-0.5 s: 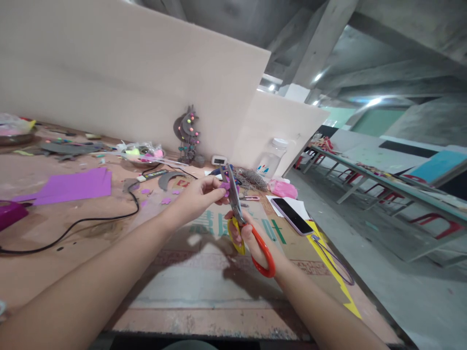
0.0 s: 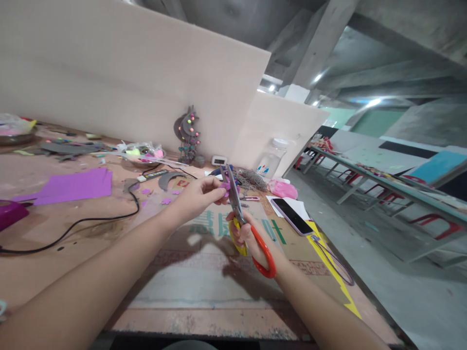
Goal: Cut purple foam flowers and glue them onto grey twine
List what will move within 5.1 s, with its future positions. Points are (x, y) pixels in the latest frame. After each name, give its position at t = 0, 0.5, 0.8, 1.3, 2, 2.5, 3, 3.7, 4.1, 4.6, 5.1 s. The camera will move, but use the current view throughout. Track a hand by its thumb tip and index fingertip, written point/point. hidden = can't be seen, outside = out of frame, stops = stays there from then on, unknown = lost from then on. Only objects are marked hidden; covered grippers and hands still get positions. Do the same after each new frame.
left hand: (229, 190)/(223, 196) (229, 189)/(223, 196) (229, 190)/(222, 196) (227, 184)/(220, 191) (226, 182)/(221, 189) (223, 181)/(219, 188) (222, 180)/(218, 187) (221, 180)/(216, 188) (220, 180)/(216, 187) (224, 183)/(218, 192) (227, 188)/(222, 200)
right hand: (245, 226)/(229, 221) (244, 225)/(229, 221) (243, 224)/(229, 222) (240, 226)/(229, 223) (239, 224)/(229, 221) (238, 225)/(229, 222) stops

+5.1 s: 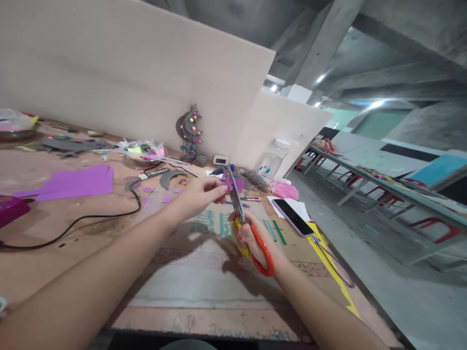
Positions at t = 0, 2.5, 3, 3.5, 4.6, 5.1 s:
red and yellow handled scissors: (244, 222) (242, 221) (243, 221) (242, 222) (253, 214) (253, 211)
small purple foam flower: (227, 184) (219, 182) (220, 184) (220, 185) (195, 199) (191, 199)
purple foam offcut: (239, 185) hidden hidden hidden (214, 204) (231, 208)
left hand: (230, 188)/(224, 200) (219, 179)/(218, 188) (220, 181)/(217, 192) (220, 182)/(216, 192) (205, 203)/(204, 191) (230, 201)/(228, 206)
right hand: (241, 225)/(231, 222) (233, 223)/(231, 223) (240, 224)/(231, 222) (239, 225)/(231, 222) (251, 217)/(251, 206) (249, 212)/(250, 198)

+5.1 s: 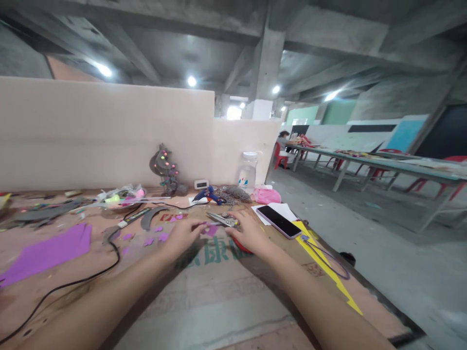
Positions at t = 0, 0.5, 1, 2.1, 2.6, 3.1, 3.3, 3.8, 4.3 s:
small purple foam flower: (172, 232) (167, 234) (163, 236) (163, 236) (163, 236) (163, 236) (163, 236) (163, 236) (181, 253)
purple foam offcut: (212, 230) (261, 279) hidden hidden hidden hidden hidden hidden hidden
left hand: (207, 224)/(208, 229) (189, 229)/(189, 235) (146, 228)/(150, 227) (133, 226)/(140, 225) (136, 228)/(142, 226) (139, 233)/(146, 230) (147, 239)/(156, 233) (149, 237)/(153, 236) (177, 247)/(184, 245)
right hand: (228, 230)/(227, 215) (248, 247)/(247, 270) (208, 263)/(213, 274) (196, 250)/(193, 256) unknown

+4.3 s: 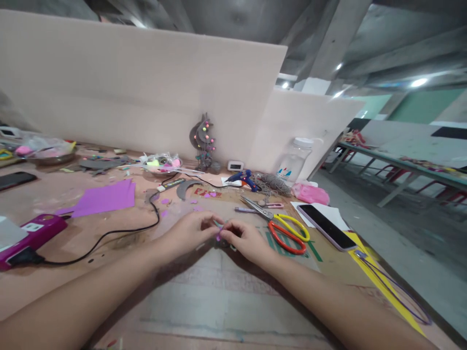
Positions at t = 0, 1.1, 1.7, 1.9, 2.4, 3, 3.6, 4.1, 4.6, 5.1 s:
small purple foam flower: (219, 234) (219, 227) (220, 228) (220, 227) (222, 225) (222, 225) (199, 211) stops
left hand: (220, 228)/(225, 227) (220, 235)/(223, 222) (221, 234)/(222, 225) (220, 235)/(221, 222) (219, 225)/(216, 232) (218, 225)/(215, 234) (185, 203)/(180, 210) (182, 202)/(179, 208) (187, 204)/(181, 211) unknown
right hand: (221, 231)/(221, 237) (222, 227)/(224, 234) (224, 224)/(228, 235) (224, 224)/(228, 235) (225, 222)/(227, 231) (225, 223)/(228, 232) (223, 231)/(223, 238) (223, 234)/(222, 239) (228, 238)/(239, 244) (268, 214)/(269, 213)

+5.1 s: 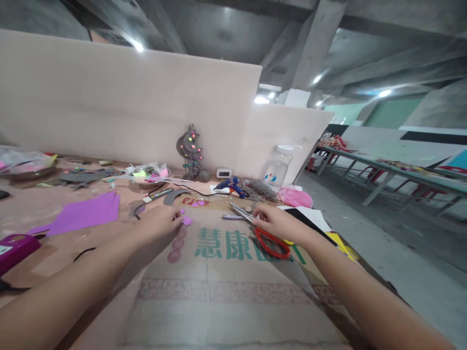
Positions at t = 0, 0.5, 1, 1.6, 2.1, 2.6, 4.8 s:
red and yellow handled scissors: (261, 229) (261, 232) (241, 216) hidden hidden (135, 211) (135, 211)
grey twine bundle: (259, 190) (259, 190) (259, 190) (259, 190) (259, 190) (259, 190) (323, 163)
right hand: (253, 220)/(254, 219) (250, 220)/(251, 218) (246, 198)/(242, 204) (242, 211)/(242, 209) (274, 192)/(272, 192) (266, 200)/(266, 199) (337, 148)/(335, 152)

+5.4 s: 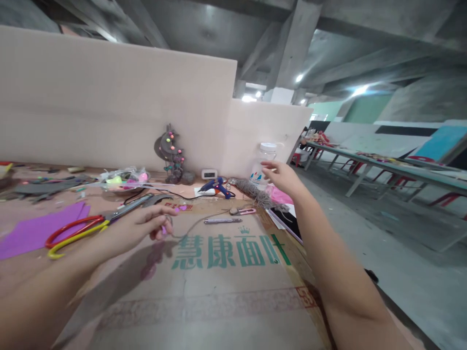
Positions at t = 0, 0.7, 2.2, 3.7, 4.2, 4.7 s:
grey twine bundle: (264, 198) (239, 201) (234, 200) (231, 203) (235, 202) (235, 200)
small thread snips: (245, 211) (245, 211) (240, 211) (219, 211) (218, 233) (233, 218)
left hand: (170, 216)/(175, 215) (186, 244)/(194, 235) (196, 233)/(194, 243) (201, 236)/(198, 243) (194, 222)/(190, 228) (196, 225)/(193, 232)
right hand: (262, 171)/(258, 166) (203, 231)/(203, 237) (245, 213)/(240, 212) (224, 214)/(217, 209) (217, 233)/(210, 223) (233, 218)/(229, 215)

